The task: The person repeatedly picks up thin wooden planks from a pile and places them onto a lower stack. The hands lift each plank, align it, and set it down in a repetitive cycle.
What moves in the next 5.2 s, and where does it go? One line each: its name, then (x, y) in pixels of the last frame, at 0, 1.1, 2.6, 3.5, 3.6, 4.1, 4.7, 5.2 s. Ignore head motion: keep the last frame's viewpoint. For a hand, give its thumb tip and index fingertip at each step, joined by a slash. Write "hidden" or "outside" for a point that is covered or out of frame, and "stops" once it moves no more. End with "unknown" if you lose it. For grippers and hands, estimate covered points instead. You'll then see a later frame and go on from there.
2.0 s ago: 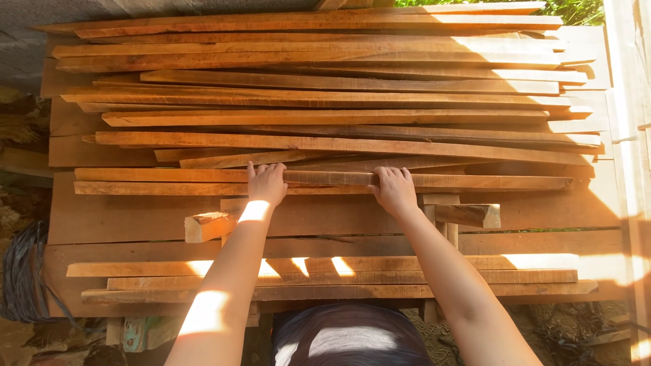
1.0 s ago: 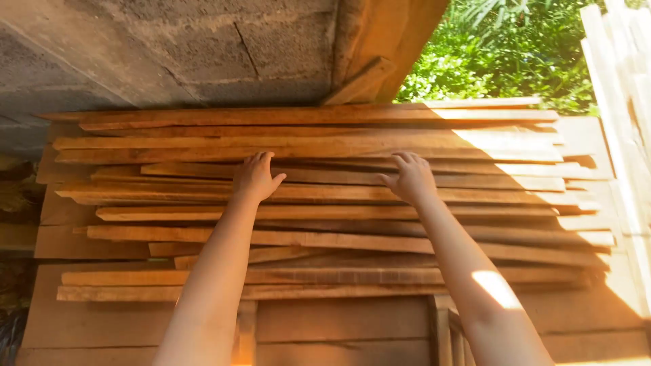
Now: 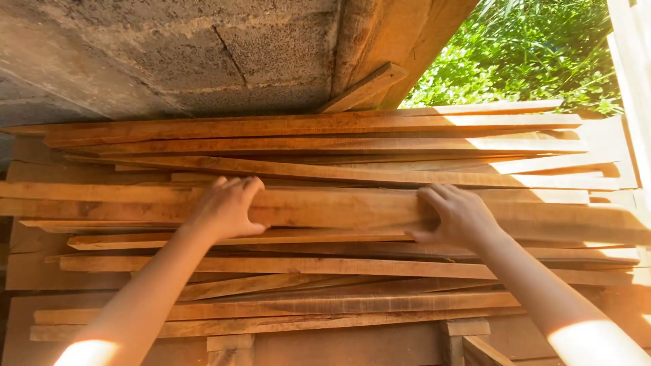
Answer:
long pointed wooden plank: (295, 118) (316, 109) (315, 199) outside outside (339, 344) (337, 355) (338, 356)
reddish knotted square-ended plank: (315, 127) (321, 123) (343, 213) (365, 239) stops
reddish plank with tapered tip: (325, 216) (349, 251) stops
thin golden plank with dark end: (325, 198) (350, 215) stops
left hand: (259, 227)/(258, 190) (265, 148)/(256, 105) (276, 248)/(281, 197) outside outside outside/(308, 332) outside/(315, 349) outside/(316, 343)
right hand: (413, 238)/(420, 194) (398, 141)/(400, 96) (447, 241)/(439, 188) outside outside (392, 360)/(397, 335) (392, 363)/(402, 349) outside/(384, 354)

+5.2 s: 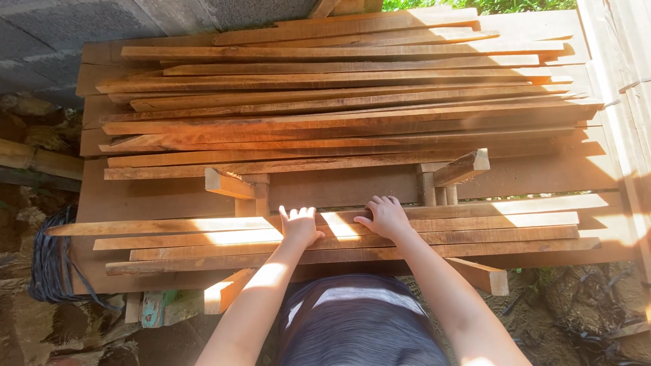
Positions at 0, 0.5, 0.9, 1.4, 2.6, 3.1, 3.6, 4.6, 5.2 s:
reddish knotted square-ended plank: (351, 118) (351, 118) (351, 118) (351, 118) (351, 118) (351, 118) (355, 131) (355, 248) (353, 259)
left hand: (320, 233)/(313, 210) (321, 235)/(312, 205) (321, 234)/(313, 207) (321, 236)/(313, 213) (323, 241)/(310, 226) (319, 117)/(306, 93) (297, 147)/(294, 131) (326, 261)/(313, 247) (317, 273)/(315, 256)
right hand: (357, 218)/(368, 210) (354, 219)/(359, 204) (353, 218)/(364, 213) (350, 218)/(357, 204) (343, 222)/(364, 222) (361, 120)/(376, 94) (376, 135)/(381, 119) (364, 263)/(366, 242) (368, 272)/(365, 254)

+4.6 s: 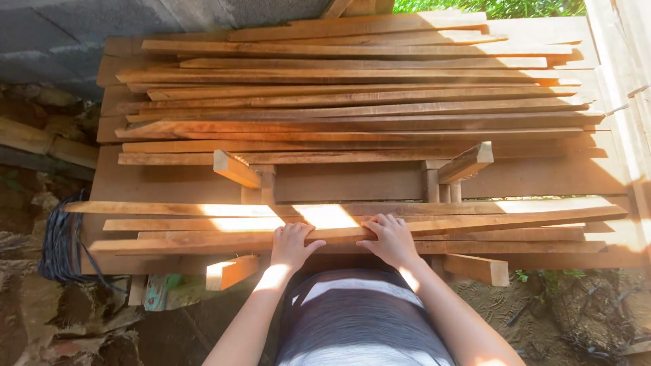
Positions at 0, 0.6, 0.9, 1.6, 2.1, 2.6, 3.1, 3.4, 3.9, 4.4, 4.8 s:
long pointed wooden plank: (344, 210) (344, 210) (344, 210) (344, 210) (344, 210) (344, 210) (344, 210) (344, 210) (334, 206) (331, 210) (330, 215)
reddish knotted square-ended plank: (354, 234) (351, 246) (350, 245) (355, 242) (352, 246) (350, 240) (349, 245) stops
left hand: (324, 243)/(313, 230) (315, 258)/(314, 241) (313, 257)/(314, 241) (313, 253)/(309, 241) (314, 258)/(316, 241) (315, 249)/(313, 237) (314, 256)/(316, 240) (314, 256)/(316, 241) (320, 254)/(315, 239) (322, 213)/(316, 196) (317, 218)/(309, 207)
right hand: (362, 245)/(364, 226) (365, 258)/(364, 240) (363, 257)/(363, 239) (362, 254)/(367, 237) (361, 259)/(362, 239) (357, 248)/(362, 238) (358, 257)/(358, 238) (359, 255)/(359, 238) (345, 220)/(349, 207) (348, 210)/(352, 201) (345, 220)/(346, 200)

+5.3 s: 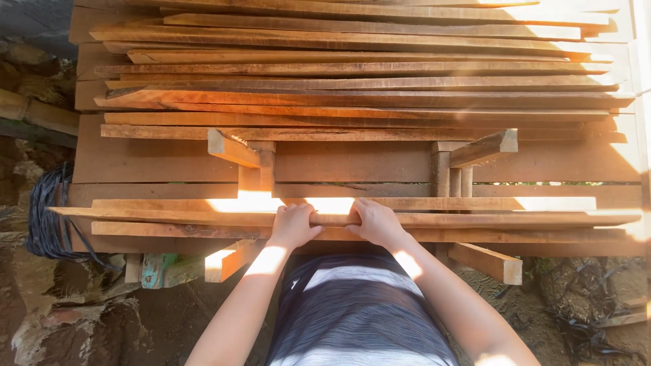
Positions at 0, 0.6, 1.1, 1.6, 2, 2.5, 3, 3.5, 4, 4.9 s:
long pointed wooden plank: (341, 219) (339, 219) (339, 220) (341, 222) (342, 221) (339, 221) (338, 220) (339, 219) (342, 214) (346, 177)
reddish knotted square-ended plank: (354, 234) (354, 234) (354, 234) (354, 234) (354, 234) (354, 234) (354, 234) (354, 234) (353, 231) (352, 193)
left hand: (320, 229)/(312, 218) (325, 231)/(322, 210) (330, 239)/(322, 216) (340, 242)/(323, 207) (332, 247)/(321, 198) (327, 246)/(322, 201) (324, 244)/(323, 204) (324, 241)/(323, 212) (326, 239)/(329, 217) (317, 203)/(319, 184)
right hand: (350, 231)/(355, 216) (347, 227)/(349, 211) (347, 227)/(349, 215) (343, 230)/(349, 217) (342, 229)/(348, 215) (340, 230)/(347, 215) (341, 228)/(348, 216) (340, 227)/(348, 214) (340, 224)/(348, 206) (347, 207)/(359, 186)

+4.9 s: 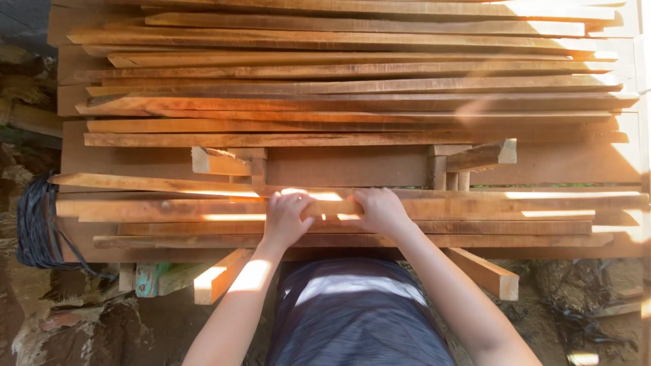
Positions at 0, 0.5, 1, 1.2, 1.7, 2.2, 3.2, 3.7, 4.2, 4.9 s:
long pointed wooden plank: (341, 195) (341, 198) (325, 219) (325, 234) (343, 253) (345, 252) (345, 224) (345, 221) (352, 224) (352, 224)
reddish knotted square-ended plank: (348, 208) (351, 184) (360, 183) (365, 185) (350, 189) (350, 189) (350, 189) (350, 189) (359, 194) (361, 253)
left hand: (312, 220)/(314, 201) (338, 202)/(319, 207) (336, 229)/(325, 207) (339, 246)/(328, 225) (330, 266)/(322, 249) (324, 261)/(320, 243) (319, 232)/(319, 214) (325, 227)/(319, 211) (304, 204)/(300, 187) (305, 265)/(304, 246)
right hand: (343, 226)/(355, 202) (345, 197)/(354, 181) (341, 198)/(350, 184) (346, 196)/(350, 180) (362, 264)/(363, 244) (357, 262)/(364, 245) (362, 232)/(361, 213) (354, 228)/(358, 210) (373, 204)/(376, 184) (377, 265)/(378, 245)

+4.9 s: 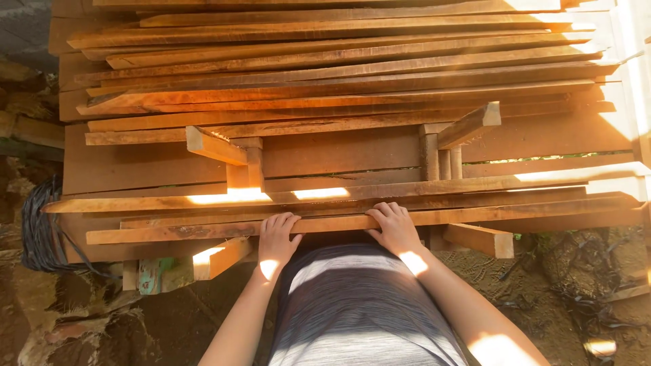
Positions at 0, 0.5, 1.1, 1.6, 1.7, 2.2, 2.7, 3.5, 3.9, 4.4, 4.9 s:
long pointed wooden plank: (344, 192) (344, 192) (344, 192) (344, 192) (344, 192) (344, 192) (335, 181) (339, 172) stops
reddish plank with tapered tip: (346, 89) (346, 89) (346, 89) (346, 89) (346, 89) (346, 89) (346, 89) (346, 89) (338, 101) (327, 127) (349, 205)
left hand: (300, 237)/(299, 218) (299, 234)/(293, 221) (304, 233)/(304, 215) (304, 229)/(298, 220) (307, 227)/(300, 218) (308, 232)/(307, 216) (315, 228)/(308, 216) (300, 102)/(283, 77) (290, 119)/(284, 100) (268, 144)/(264, 113) (295, 219)/(291, 202)
right hand: (370, 232)/(369, 212) (368, 231)/(375, 215) (363, 230)/(363, 209) (356, 223)/(362, 215) (354, 220)/(362, 215) (355, 226)/(357, 208) (341, 190)/(339, 174) (343, 107)/(357, 74) (357, 111)/(359, 87) (367, 141)/(371, 108) (352, 217)/(356, 199)

